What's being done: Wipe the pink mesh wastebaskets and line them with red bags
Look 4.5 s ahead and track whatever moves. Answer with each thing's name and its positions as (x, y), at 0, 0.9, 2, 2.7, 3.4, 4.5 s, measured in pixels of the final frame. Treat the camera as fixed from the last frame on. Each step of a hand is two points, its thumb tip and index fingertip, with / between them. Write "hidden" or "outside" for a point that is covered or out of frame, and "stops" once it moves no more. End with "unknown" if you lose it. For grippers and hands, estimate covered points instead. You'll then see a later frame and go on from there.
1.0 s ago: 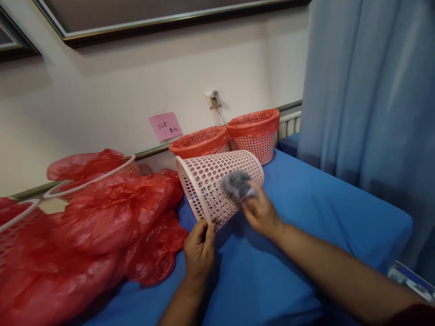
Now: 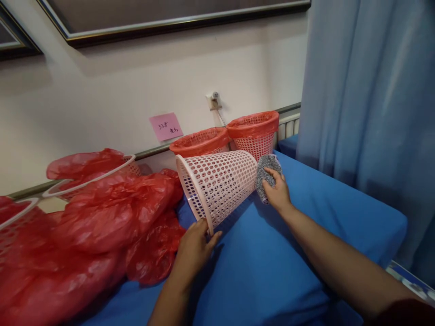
gray cleaning cloth: (268, 175) (255, 177) (270, 175) (246, 187) (248, 185) (262, 178)
left hand: (219, 232)/(219, 226) (226, 230)/(228, 231) (221, 225)/(224, 219) (212, 228)/(211, 231) (224, 230)/(223, 228) (218, 227)/(216, 219)
right hand: (265, 179)/(265, 169) (255, 195)/(249, 183) (265, 181)/(265, 169) (248, 207)/(242, 195) (250, 206)/(243, 194) (259, 190)/(257, 176)

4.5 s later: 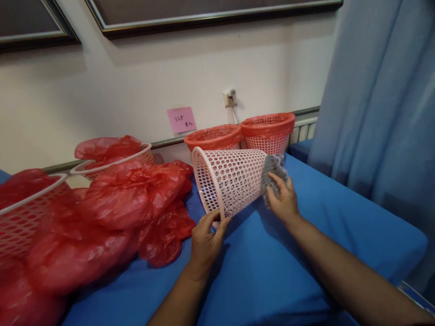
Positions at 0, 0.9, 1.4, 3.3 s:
gray cleaning cloth: (273, 177) (246, 188) (233, 207) (279, 176)
right hand: (270, 188)/(269, 174) (253, 209)/(247, 192) (241, 227)/(228, 220) (271, 184)/(274, 170)

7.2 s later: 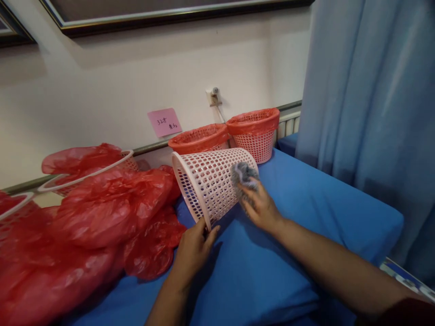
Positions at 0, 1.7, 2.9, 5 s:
gray cleaning cloth: (244, 180) (241, 182) (260, 174) (237, 184)
right hand: (245, 202)/(238, 189) (245, 204)/(238, 187) (258, 185)/(258, 168) (241, 209)/(239, 186)

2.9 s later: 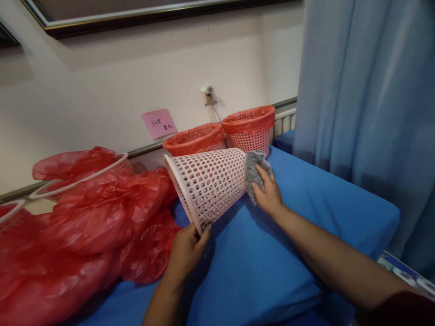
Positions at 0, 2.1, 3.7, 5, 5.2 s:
gray cleaning cloth: (256, 173) (232, 184) (225, 189) (241, 180) (217, 212)
right hand: (254, 185)/(254, 168) (237, 209)/(234, 187) (228, 220)/(219, 199) (242, 203)/(233, 184) (229, 233)/(213, 226)

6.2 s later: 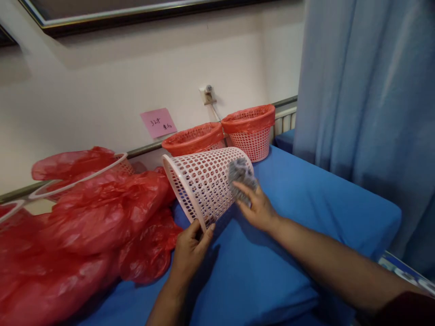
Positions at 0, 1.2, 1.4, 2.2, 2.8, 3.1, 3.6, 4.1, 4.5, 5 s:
gray cleaning cloth: (241, 180) (259, 176) (226, 195) (232, 187) (223, 198) (258, 176) (228, 191) (214, 218) (246, 181) (259, 174)
right hand: (241, 202)/(234, 183) (254, 184)/(253, 169) (236, 219)/(222, 207) (238, 206)/(228, 194) (235, 215)/(224, 206) (254, 183)/(254, 169) (237, 210)/(226, 200) (227, 240)/(209, 237) (244, 198)/(238, 183) (252, 186)/(251, 172)

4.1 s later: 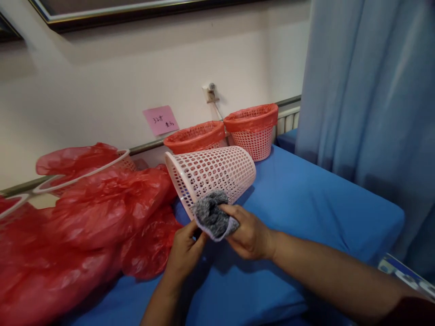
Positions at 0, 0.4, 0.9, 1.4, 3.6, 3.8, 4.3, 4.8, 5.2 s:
gray cleaning cloth: (215, 216) (247, 180) (261, 173) (213, 219) (233, 188) (268, 169) (260, 171) (224, 196) (266, 171)
left hand: (213, 227)/(215, 226) (207, 222)/(209, 222) (209, 224)/(208, 218) unknown
right hand: (228, 237)/(210, 234) (245, 197)/(240, 182) (253, 185)/(252, 171) (230, 235)/(212, 232) (240, 208)/(232, 195) (259, 180)/(258, 167) (254, 186)/(251, 173) (235, 221)/(220, 213) (256, 182)/(254, 169)

